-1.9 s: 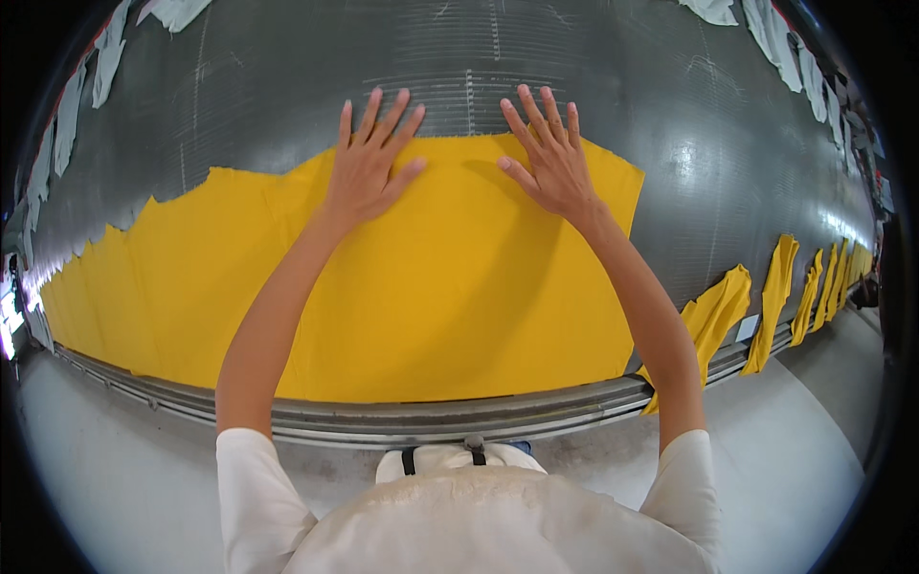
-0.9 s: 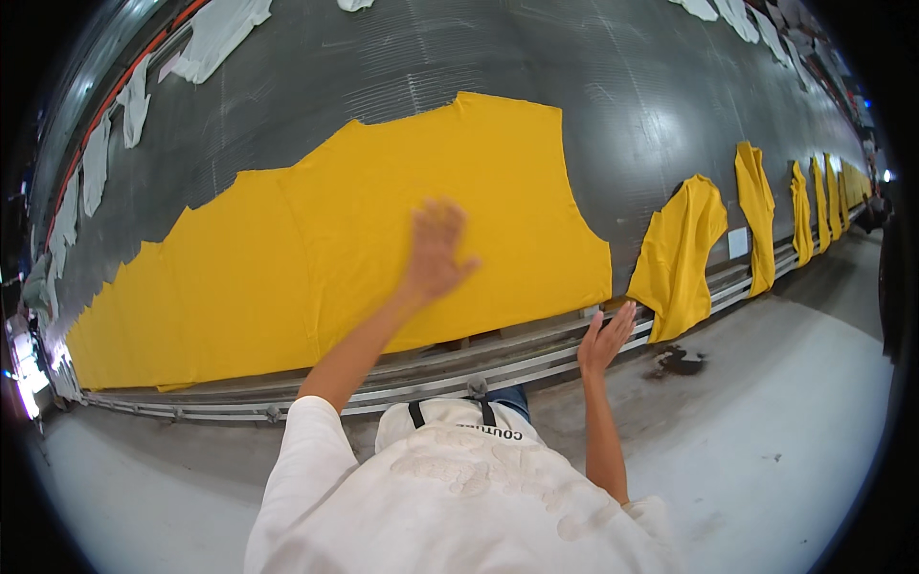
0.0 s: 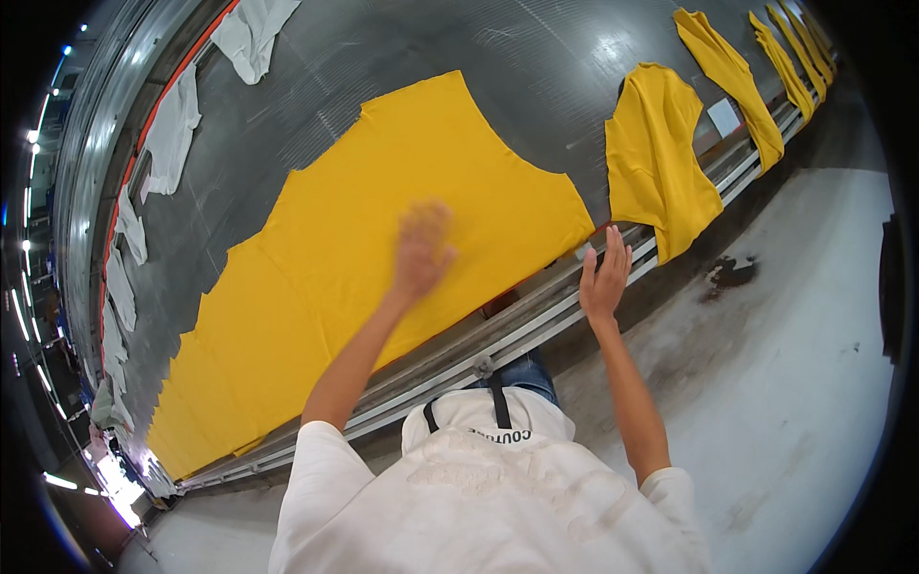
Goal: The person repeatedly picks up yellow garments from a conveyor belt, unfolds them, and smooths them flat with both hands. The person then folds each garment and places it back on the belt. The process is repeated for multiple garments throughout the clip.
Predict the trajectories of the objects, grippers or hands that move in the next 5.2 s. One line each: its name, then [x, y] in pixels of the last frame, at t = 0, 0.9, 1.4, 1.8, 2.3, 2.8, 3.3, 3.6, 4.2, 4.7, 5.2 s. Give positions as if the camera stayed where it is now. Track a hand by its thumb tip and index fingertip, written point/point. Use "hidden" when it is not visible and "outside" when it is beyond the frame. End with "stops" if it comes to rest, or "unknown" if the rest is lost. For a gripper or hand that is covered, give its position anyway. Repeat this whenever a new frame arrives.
left hand: [457, 260]/[449, 222] [463, 339]/[465, 303] [394, 297]/[371, 262] [379, 312]/[361, 279] [411, 309]/[402, 274] [520, 322]/[533, 286] [415, 285]/[384, 263] [432, 297]/[406, 275] [444, 269]/[420, 259] [623, 214]/[600, 230] [620, 192]/[616, 193]
right hand: [589, 250]/[610, 228] [590, 248]/[605, 228] [595, 246]/[608, 229] [595, 246]/[607, 231] [592, 248]/[606, 231] [589, 248]/[601, 233] [579, 246]/[592, 236] [573, 242]/[585, 231] [645, 288]/[643, 283] [704, 218]/[704, 213] [695, 208]/[681, 213]

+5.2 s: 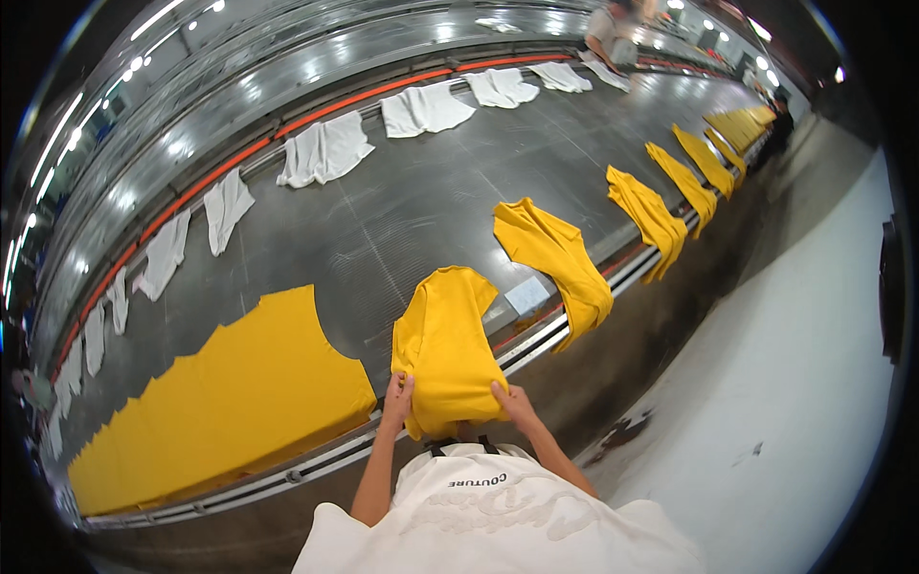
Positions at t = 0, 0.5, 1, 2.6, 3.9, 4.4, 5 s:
yellow sleeveless garment panel: [448, 352] [428, 324] [433, 344] [339, 199] [406, 317] [406, 321] [411, 324]
left hand: [413, 373]/[415, 375] [321, 341]/[354, 330] [283, 404]/[300, 377] [168, 263]/[174, 265] [302, 434]/[314, 446] [304, 442]/[314, 450] [314, 444]/[324, 455]
right hand: [494, 383]/[489, 389] [543, 292]/[502, 298] [563, 253]/[553, 236] [512, 101]/[504, 107] [548, 294]/[544, 299] [555, 299]/[551, 303] [561, 300]/[556, 304]

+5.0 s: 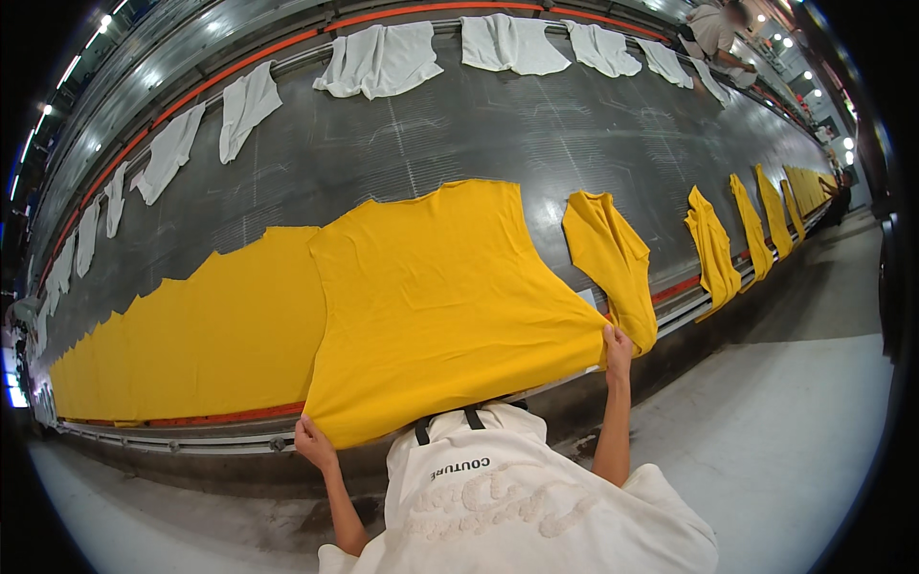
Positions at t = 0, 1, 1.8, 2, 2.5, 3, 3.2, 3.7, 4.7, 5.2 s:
yellow sleeveless garment panel: [438, 306] [401, 130] [435, 291] [431, 288] [434, 298] [434, 299] [436, 299] [437, 298] [436, 301] [428, 295]
left hand: [303, 415]/[311, 424] [153, 209]/[163, 205] [309, 387]/[297, 368] [305, 397]/[292, 378] [319, 413]/[307, 395] [321, 413]/[309, 397] [328, 413]/[320, 395] [315, 414]/[308, 395] [325, 412]/[319, 396] [369, 398]/[366, 399]
right hand: [606, 324]/[598, 324] [648, 94]/[637, 89] [610, 297]/[603, 299] [611, 301]/[604, 301] [619, 306]/[612, 303] [605, 315]/[598, 314] [592, 323]/[587, 323] [591, 335]/[590, 336] [588, 331]/[591, 327] [515, 354]/[519, 354]

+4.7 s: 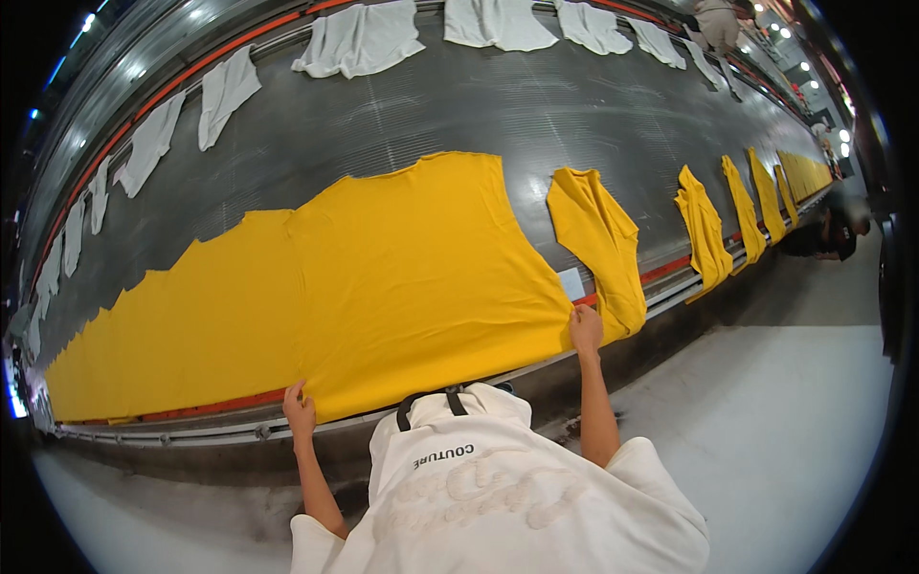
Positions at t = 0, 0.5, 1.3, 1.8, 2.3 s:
yellow sleeveless garment panel: [416, 281] [408, 275] [411, 261] [428, 263] [415, 259]
left hand: [307, 398]/[300, 382] [349, 383]/[347, 384] [363, 366]/[349, 367] [411, 375]/[401, 369] [421, 335]/[415, 332]
right hand: [572, 311]/[576, 308] [498, 335]/[501, 335] [541, 271]/[550, 264] [551, 267]/[558, 268] [547, 260]/[554, 254]

